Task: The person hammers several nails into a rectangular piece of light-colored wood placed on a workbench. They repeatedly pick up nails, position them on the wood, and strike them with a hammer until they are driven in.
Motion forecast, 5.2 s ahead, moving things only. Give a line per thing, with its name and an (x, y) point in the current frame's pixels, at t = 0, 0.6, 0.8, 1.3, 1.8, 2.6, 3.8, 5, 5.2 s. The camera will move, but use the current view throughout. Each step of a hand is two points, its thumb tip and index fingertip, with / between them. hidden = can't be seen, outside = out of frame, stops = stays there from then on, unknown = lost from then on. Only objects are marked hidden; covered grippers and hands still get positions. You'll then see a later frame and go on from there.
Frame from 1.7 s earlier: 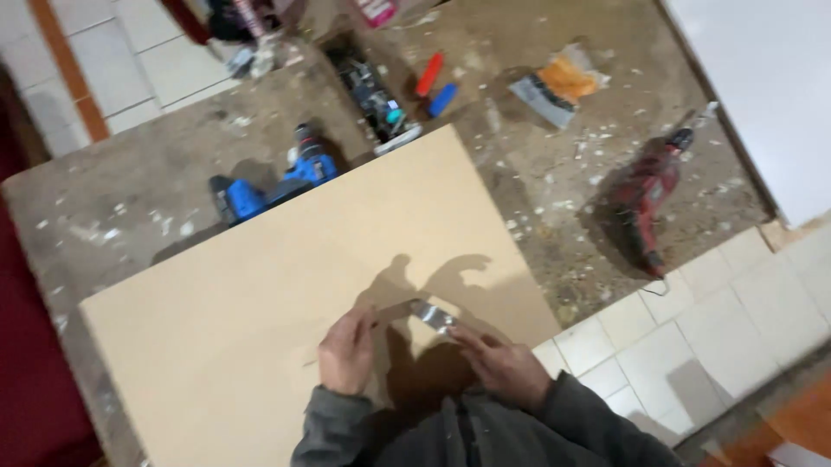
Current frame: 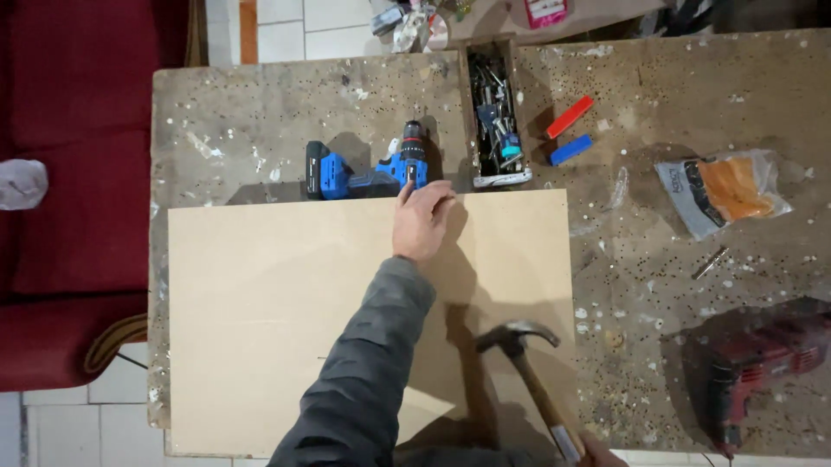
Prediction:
claw hammer with wooden handle: (535, 387) (524, 244) (515, 242) (505, 241) (523, 243) (520, 243) (530, 342) (528, 361) (528, 361)
left hand: (449, 200)/(450, 192) (471, 191)/(471, 188) (470, 191)/(470, 188) (464, 195)/(469, 189) (469, 192)/(470, 188) (478, 209)/(452, 155) (441, 206)/(441, 197) (455, 257)/(425, 206) (457, 257)/(426, 205)
right hand: (565, 449)/(587, 427) (519, 311)/(543, 267) (515, 307)/(534, 264) (509, 306)/(525, 264) (519, 312)/(540, 270) (509, 303)/(529, 263) (530, 399)/(554, 359) (684, 204)/(685, 200) (687, 201)/(690, 198)

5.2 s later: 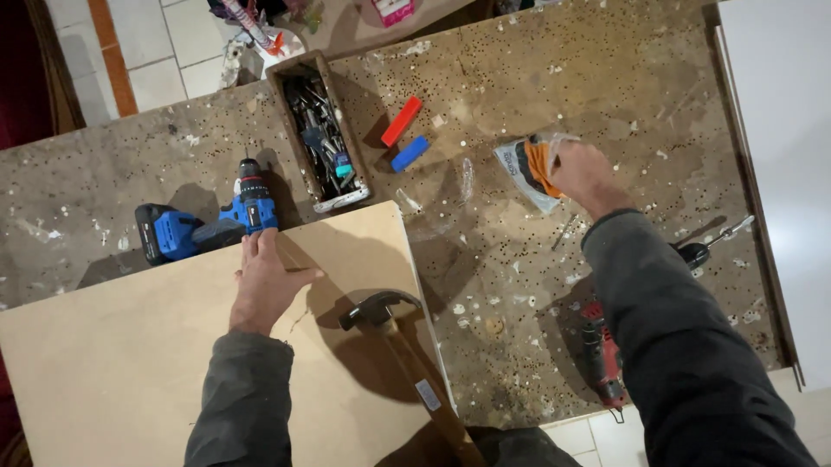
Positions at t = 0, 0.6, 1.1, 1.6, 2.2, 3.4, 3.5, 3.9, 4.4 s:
claw hammer with wooden handle: (409, 365) (409, 365) (409, 365) (409, 365) (409, 365) (433, 364) (421, 364) (394, 365) (267, 313)
bunch of small nails: hidden (581, 146) (483, 233) (231, 382) (240, 380) stops
small dark nail: hidden hidden hidden (129, 465) (132, 465) (148, 306) (155, 296) (181, 260) (187, 260)
left hand: (320, 276)/(275, 228) (319, 272)/(273, 227) (306, 266)/(264, 224) (28, 446)/(27, 422) outside/(138, 449) (163, 304)/(158, 296) (172, 284)/(167, 278) (190, 262)/(191, 257) (191, 262)/(193, 258)
right hand: (555, 163)/(559, 158) (580, 147)/(580, 143) (485, 246)/(480, 240) (223, 397)/(225, 391) (293, 405)/(300, 399) outside/(416, 457) outside/(398, 456) (374, 456)/(362, 436) (246, 426)/(262, 386)

